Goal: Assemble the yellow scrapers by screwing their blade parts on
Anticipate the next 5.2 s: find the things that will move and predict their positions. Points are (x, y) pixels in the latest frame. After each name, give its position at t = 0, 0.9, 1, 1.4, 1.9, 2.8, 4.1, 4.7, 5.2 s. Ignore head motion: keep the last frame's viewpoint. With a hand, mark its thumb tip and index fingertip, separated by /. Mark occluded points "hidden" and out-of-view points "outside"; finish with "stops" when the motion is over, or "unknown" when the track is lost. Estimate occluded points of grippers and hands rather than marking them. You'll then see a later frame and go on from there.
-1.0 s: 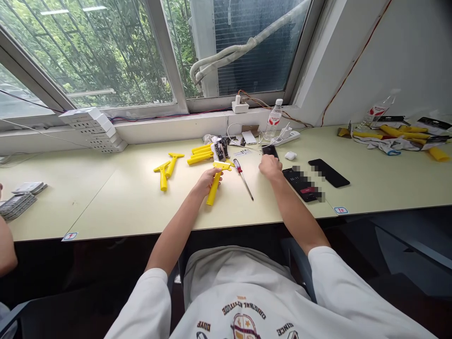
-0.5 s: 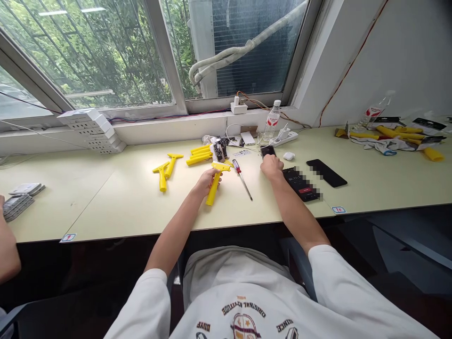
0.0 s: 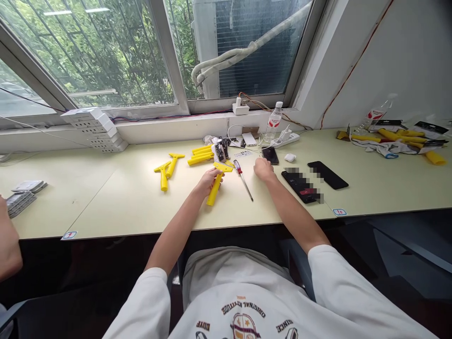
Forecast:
left hand: (224, 172)/(221, 171) (226, 175)/(224, 173) (227, 177)/(226, 175) (229, 179)/(226, 179) (229, 181)/(228, 181) (226, 184)/(225, 172) (228, 174)/(228, 172) (221, 166)/(217, 165) (223, 174)/(220, 168)

